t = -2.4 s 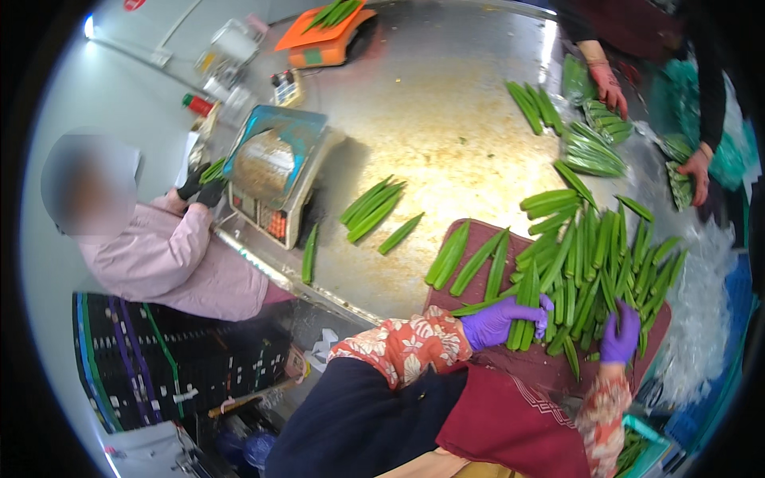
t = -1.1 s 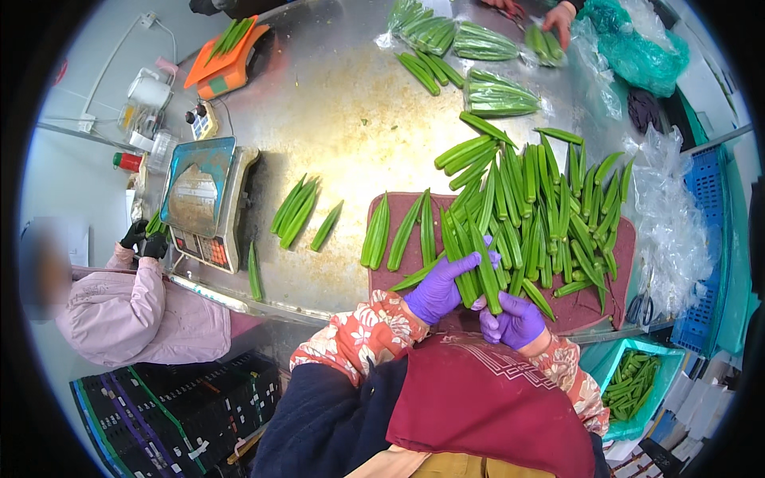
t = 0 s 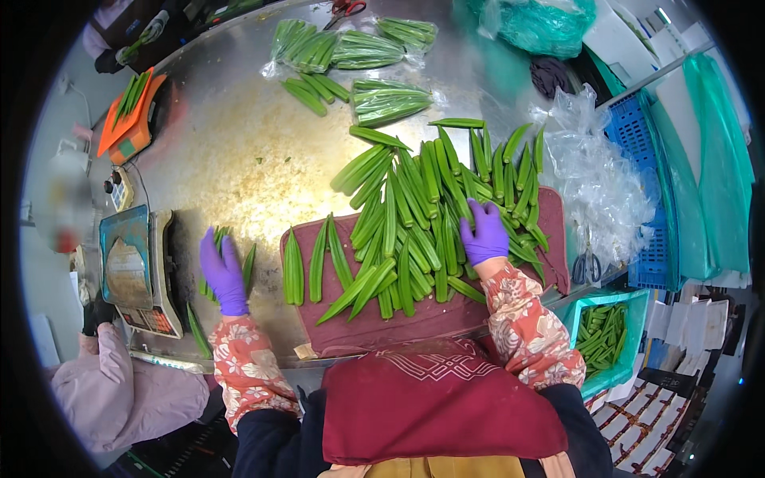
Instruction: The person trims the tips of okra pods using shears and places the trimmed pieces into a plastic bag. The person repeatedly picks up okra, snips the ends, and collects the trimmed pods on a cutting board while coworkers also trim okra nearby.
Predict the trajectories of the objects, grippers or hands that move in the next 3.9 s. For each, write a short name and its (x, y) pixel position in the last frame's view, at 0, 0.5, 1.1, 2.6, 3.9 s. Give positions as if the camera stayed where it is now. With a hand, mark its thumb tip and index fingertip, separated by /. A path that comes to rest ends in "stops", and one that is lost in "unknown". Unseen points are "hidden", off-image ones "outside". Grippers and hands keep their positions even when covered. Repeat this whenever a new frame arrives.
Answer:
green okra pod: (460, 203) (453, 245) (443, 274) (423, 275) (421, 285)
left hand: (222, 243)/(207, 235) (417, 268)/(426, 255) (432, 273)/(436, 251) (424, 281)/(427, 257) (425, 282)/(429, 278)
right hand: (470, 222)/(478, 205) (472, 274)/(467, 262) (455, 297)/(458, 276) (448, 299)/(434, 288) (451, 276)/(448, 265)

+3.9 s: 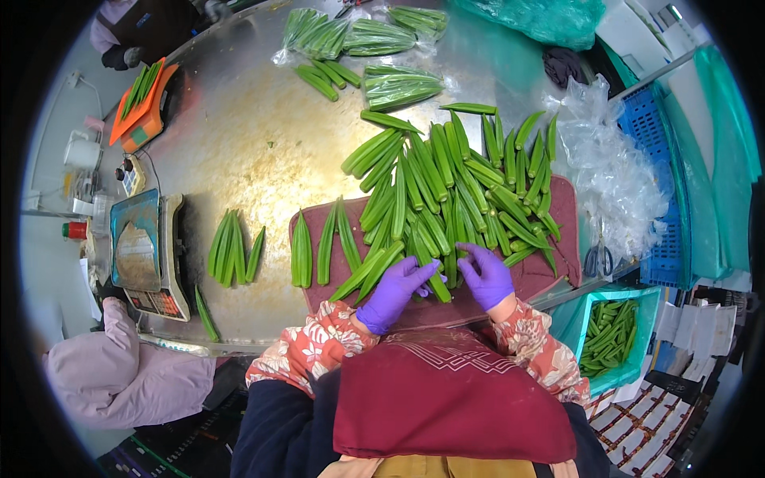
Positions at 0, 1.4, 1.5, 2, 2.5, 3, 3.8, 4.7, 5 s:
pair of long okra pods: (369, 271) (387, 259) (405, 266) (411, 258) hidden hidden hidden (373, 257) (373, 257)
green okra pod: hidden hidden hidden (444, 237) (417, 254) (415, 257) (390, 253) (409, 264) (415, 268)
green okra pod: hidden hidden hidden hidden hidden hidden (460, 226) (473, 236) (446, 269)
left hand: (434, 267)/(439, 264) (381, 283)/(384, 270) (393, 285)/(398, 276) (403, 250)/(401, 222) (408, 240)/(417, 223) (405, 241)/(420, 235) (380, 238)/(400, 226) (404, 253)/(421, 242) (428, 263)/(441, 247)
right hand: (461, 263)/(458, 251) (441, 264)/(437, 237) (435, 262)/(432, 229) (470, 251)/(443, 262) (443, 278)/(426, 297) (448, 274)/(428, 299) (458, 258)/(466, 218) (477, 255)/(476, 232) (468, 291)/(447, 268)

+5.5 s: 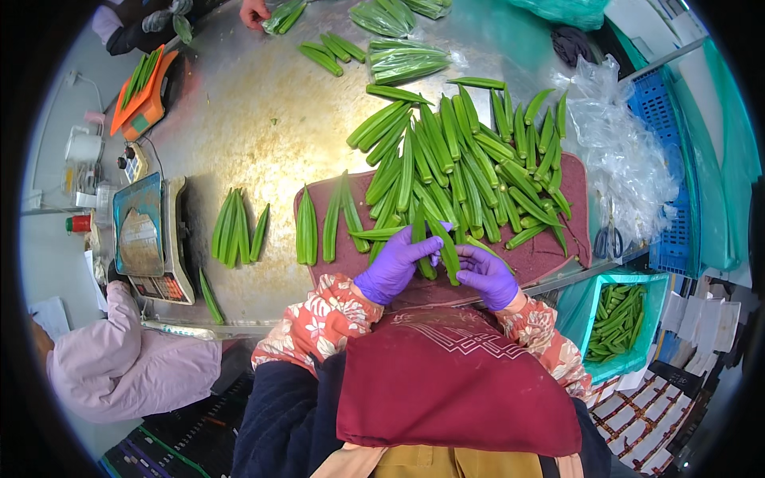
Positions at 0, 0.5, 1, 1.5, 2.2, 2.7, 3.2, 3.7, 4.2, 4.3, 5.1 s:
green okra pod: (421, 241) (409, 235) (420, 240) (422, 245) (416, 255) (457, 248) (444, 256) (436, 251) (409, 247) (408, 246) (400, 253)
green okra pod: (445, 246) (430, 239) (442, 242) (455, 251) hidden hidden hidden hidden hidden hidden hidden
green okra pod: (482, 247) (482, 247) (482, 247) (482, 247) (482, 247) (485, 265) (462, 260) (448, 247) (420, 251) (421, 250) (419, 257)
left hand: (435, 238)/(444, 226) (422, 226)/(433, 214) (436, 237)/(442, 219) (428, 222)/(444, 221) (425, 232)/(439, 230) (470, 265)/(474, 250) (465, 254)/(474, 251) (448, 237)/(458, 230) (429, 238)/(437, 234) (431, 237)/(439, 230) (406, 232)/(419, 221)
right hand: (459, 275)/(452, 247) (458, 240)/(462, 215) (442, 272)/(447, 249) (462, 277)/(461, 261) (496, 270)/(503, 257) (509, 278)/(516, 276) (480, 274)/(468, 279) (451, 281)/(453, 266) (482, 224)/(485, 207) (491, 236)/(486, 223) (458, 269)/(455, 258)

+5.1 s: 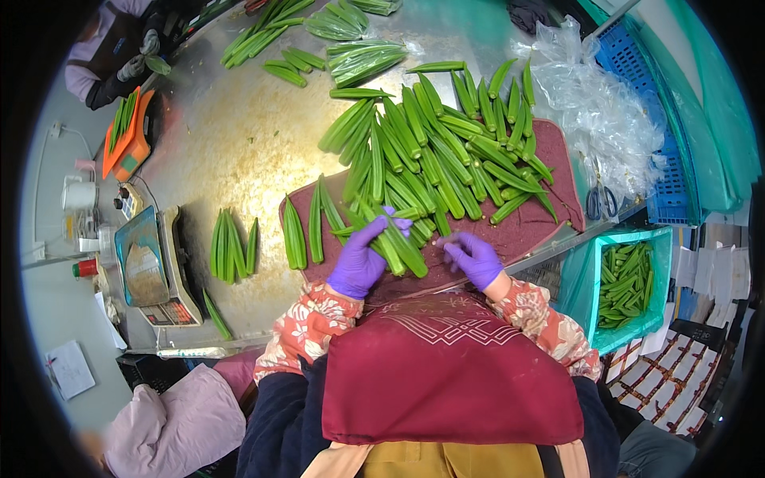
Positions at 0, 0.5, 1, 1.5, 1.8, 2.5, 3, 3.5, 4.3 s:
green okra pod: (461, 191) (461, 216) (428, 245) (414, 245) (418, 248) (421, 238) (420, 242) (410, 236) (408, 248)
green okra pod: hidden hidden hidden (485, 181) (485, 184) (431, 234) (435, 234) (420, 233) (414, 231)
left hand: (383, 222)/(396, 210) (390, 232)/(404, 220) (412, 234)/(422, 212) (403, 232)/(410, 216) (408, 231)/(418, 220) (411, 220)/(418, 204) (416, 226)/(423, 211) (392, 210)/(400, 199) (401, 223)/(412, 203)
right hand: (445, 251)/(441, 241) (473, 235)/(455, 224) (454, 253)/(432, 251) (451, 249)/(448, 239) (474, 220)/(478, 194) (455, 269)/(456, 235) (447, 233)/(433, 248) (450, 252)/(433, 245) (443, 243)/(421, 255)

